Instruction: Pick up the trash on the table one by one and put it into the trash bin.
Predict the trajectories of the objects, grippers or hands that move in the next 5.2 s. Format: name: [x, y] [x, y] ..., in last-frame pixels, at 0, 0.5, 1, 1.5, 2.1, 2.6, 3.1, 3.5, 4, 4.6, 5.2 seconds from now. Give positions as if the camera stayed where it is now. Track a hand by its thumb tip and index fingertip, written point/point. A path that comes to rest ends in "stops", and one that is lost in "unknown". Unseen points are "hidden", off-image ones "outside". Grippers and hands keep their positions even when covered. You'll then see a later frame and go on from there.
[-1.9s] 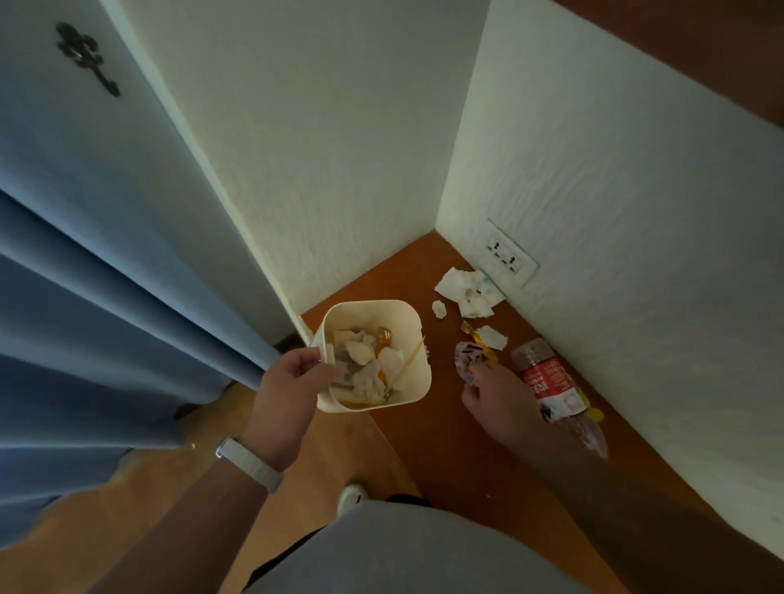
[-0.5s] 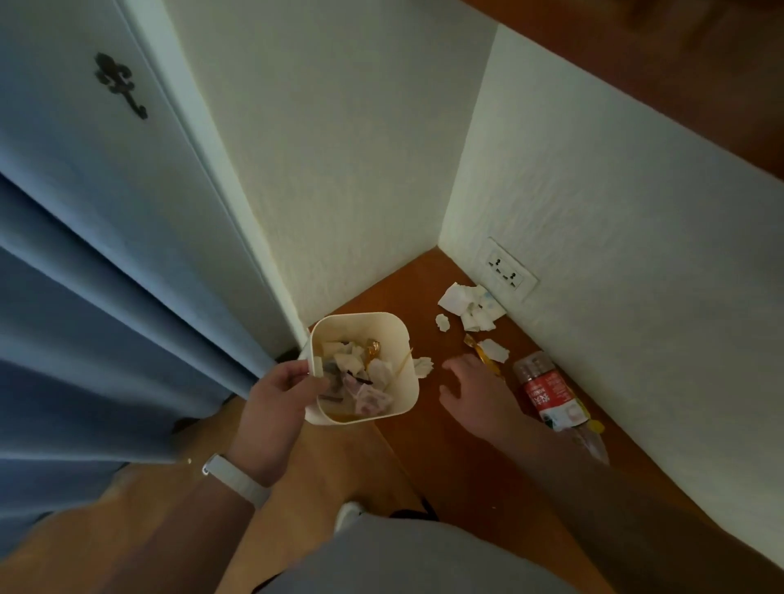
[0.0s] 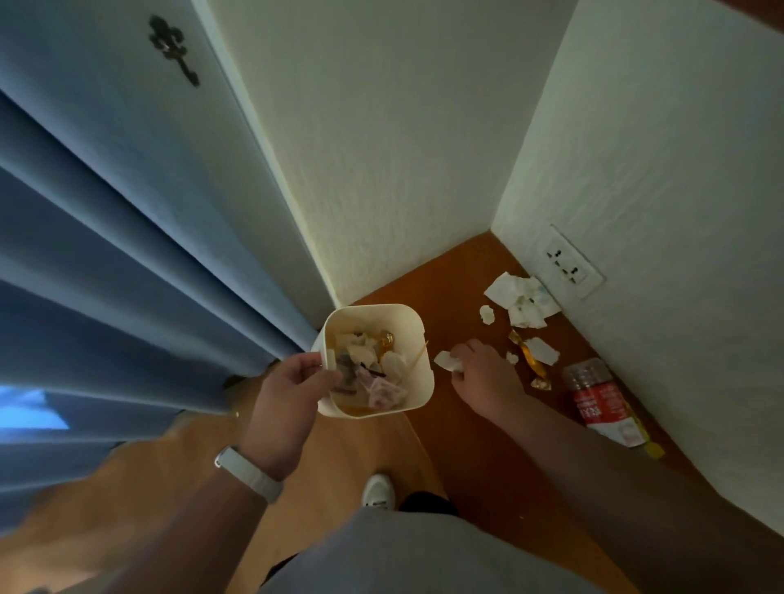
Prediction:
small cream trash bin: [376, 360] [378, 364] [361, 365] [375, 357] [402, 364] [419, 349] [426, 344] [427, 344] [406, 354] [398, 356] [401, 343]
crumpled white tissue piece: [447, 361] [461, 382] [455, 369] [463, 343] [433, 409] hidden hidden hidden hidden hidden hidden
orange wrapper with white paper scrap: [535, 355] [535, 355] [535, 355] [535, 355] [535, 355] [528, 354] [511, 350] [528, 338] [441, 336] [408, 347] [408, 347]
left hand: [335, 374]/[336, 363] [337, 379]/[337, 365] [319, 378]/[320, 366] [334, 369]/[337, 357] [364, 368]/[366, 355] [378, 354]/[380, 345] [382, 350]/[386, 339] [384, 350]/[386, 340] [365, 361]/[369, 349] [360, 363]/[360, 350] [361, 347]/[360, 336]
right hand: [455, 369]/[451, 350] [470, 390]/[468, 384] [462, 376]/[460, 367] [467, 357]/[469, 340] [426, 408]/[424, 384] [527, 366]/[532, 344] [521, 364]/[523, 351] [524, 348]/[530, 329] [425, 365]/[427, 327] [429, 378]/[427, 357] [502, 373]/[506, 346]

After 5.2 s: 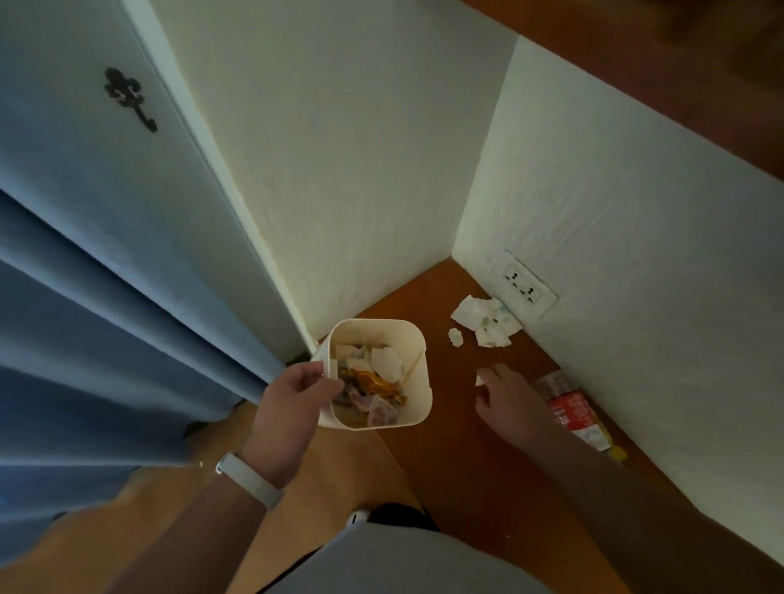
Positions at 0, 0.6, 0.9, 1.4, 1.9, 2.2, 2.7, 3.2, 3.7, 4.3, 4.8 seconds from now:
small cream trash bin: [377, 374] [380, 372] [374, 384] [380, 382] [392, 363] [397, 359] [388, 363] [364, 372] [373, 363] [386, 347] [390, 347]
tiny white paper scrap: [480, 380] [473, 394] [439, 373] [411, 381] stops
small white tissue piece: [492, 336] [492, 336] [492, 336] [492, 336] [485, 335] [483, 336] [477, 337] [400, 385] [409, 406] stops
left hand: [337, 382]/[335, 370] [338, 384]/[340, 371] [333, 397]/[336, 383] [340, 393]/[341, 382] [353, 374]/[352, 364] [355, 370]/[357, 360] [347, 375]/[349, 363] [327, 384]/[330, 372] [332, 375]/[333, 365] [347, 359]/[347, 350] [350, 358]/[351, 347]
right hand: [475, 393]/[476, 366] [472, 396]/[469, 390] [429, 387]/[431, 379] [431, 379]/[432, 363] [487, 348]/[487, 326] [491, 347]/[486, 335] [470, 334]/[465, 327] [384, 393]/[373, 380] [456, 334]/[463, 311] [457, 335]/[462, 320] [471, 329]/[467, 324]

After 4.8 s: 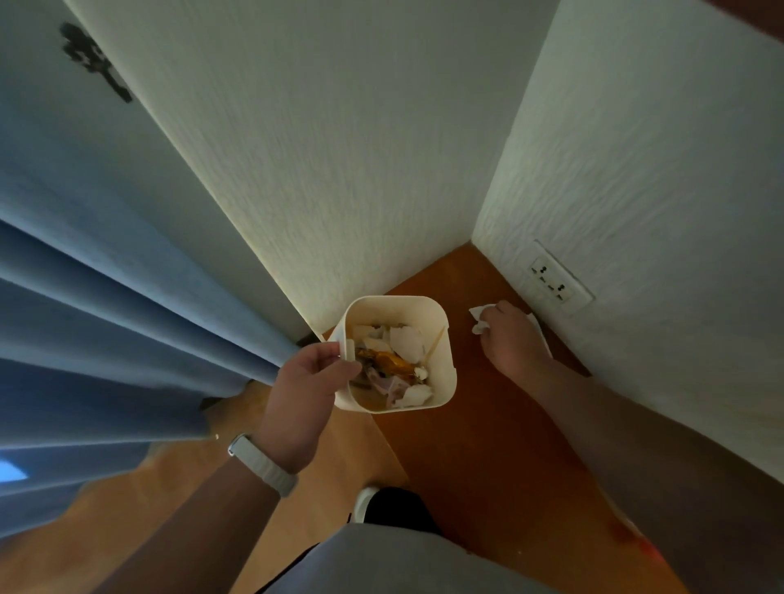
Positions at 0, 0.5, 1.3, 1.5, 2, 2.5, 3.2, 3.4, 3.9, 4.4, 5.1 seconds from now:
small cream trash bin: [397, 354] [385, 365] [376, 395] [387, 388] [399, 369] [400, 370] [390, 423] [413, 434] [500, 458] [551, 478] [546, 492]
white tissue sheet with small wad: [483, 317] [477, 313] [395, 365] [395, 365] [395, 365] [395, 365] [395, 365] [395, 365] hidden hidden hidden
white packet with green print: [538, 332] [538, 332] [538, 332] [527, 333] [508, 336] [504, 350] [411, 342] [422, 346] [470, 419] stops
yellow wrapper: [648, 471] [648, 471] [648, 471] [648, 471] [648, 471] [648, 471] [648, 471] [648, 471] [648, 471] [648, 471] [682, 470]
left hand: [352, 366]/[354, 352] [339, 381]/[341, 366] [328, 411]/[331, 394] [340, 404]/[340, 389] [352, 384]/[352, 369] [354, 383]/[356, 369] [343, 430]/[346, 415] [364, 437]/[370, 423] [451, 451]/[452, 438] [501, 477]/[503, 463] [494, 496]/[495, 480]
right hand: [488, 327]/[484, 321] [478, 333]/[472, 313] [392, 389]/[396, 354] [467, 338]/[473, 316] [504, 343]/[539, 320] [516, 345]/[519, 338] [408, 379]/[411, 377] [423, 382]/[428, 379] [553, 431]/[554, 409] [669, 487]/[662, 471] [641, 461]/[656, 473]

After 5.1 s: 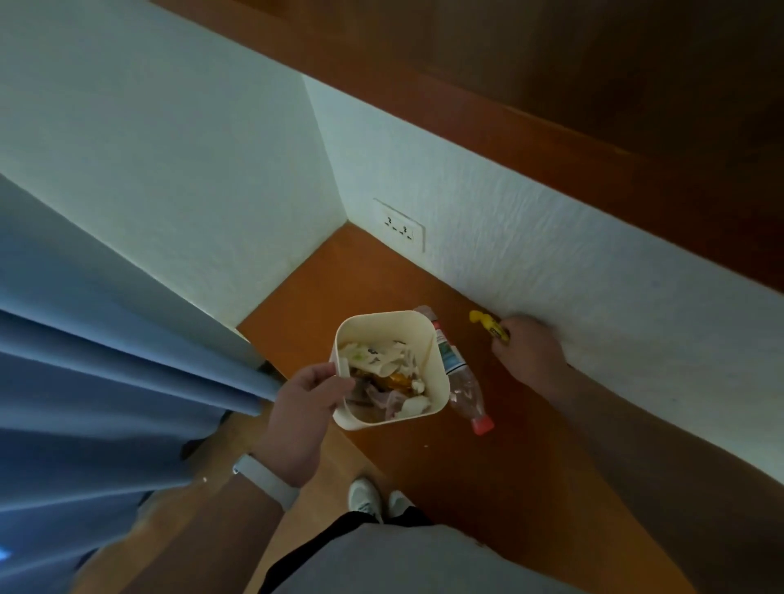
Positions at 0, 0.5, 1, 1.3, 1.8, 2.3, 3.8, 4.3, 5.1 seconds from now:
small cream trash bin: [390, 370] [395, 387] [385, 396] [370, 396] [347, 391] [342, 380] [362, 390] [356, 380] [396, 360]
plastic bottle with red label: [454, 369] [454, 369] [454, 369] [454, 369] [425, 366] [439, 304] [373, 360] [366, 340] [409, 333]
yellow wrapper: [489, 325] [450, 366] [353, 428] [353, 428] [353, 428] [353, 428] hidden hidden hidden
left hand: [347, 383]/[349, 373] [353, 396]/[357, 386] [342, 408]/[345, 399] [329, 414]/[333, 403] [306, 411]/[310, 401] [302, 396]/[308, 386] [318, 400]/[324, 392] [312, 389]/[319, 382] [367, 375]/[371, 370]
right hand: [495, 342]/[503, 345] [451, 354]/[452, 344] [412, 363]/[411, 345] [450, 367]/[457, 354] [424, 410]/[450, 384] [436, 360]/[454, 322] [361, 362]/[380, 323] [399, 360]/[415, 323] [416, 385]/[445, 350]

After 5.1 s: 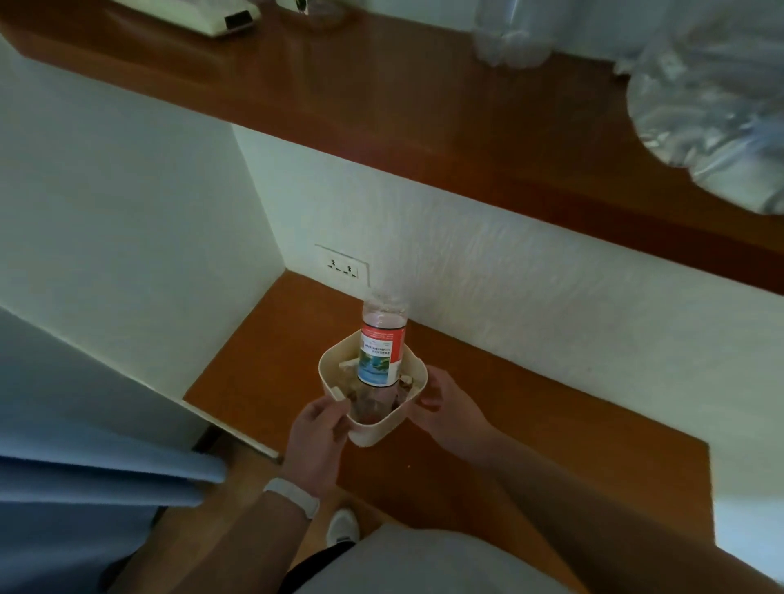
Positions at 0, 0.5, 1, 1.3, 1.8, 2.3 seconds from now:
small cream trash bin: [372, 385] [373, 368] [383, 346] [396, 331] [404, 319] [400, 321]
plastic bottle with red label: [381, 356] [378, 344] [388, 325] [401, 305] [404, 298] [401, 295]
left hand: [346, 406]/[349, 402] [357, 405]/[327, 370] [371, 376]/[343, 323] [381, 353]/[356, 309] [387, 337]/[369, 300] [372, 338]/[366, 305]
right hand: [398, 401]/[415, 366] [390, 398]/[417, 358] [391, 378]/[431, 332] [401, 359]/[441, 317] [413, 345]/[449, 306] [416, 348]/[443, 319]

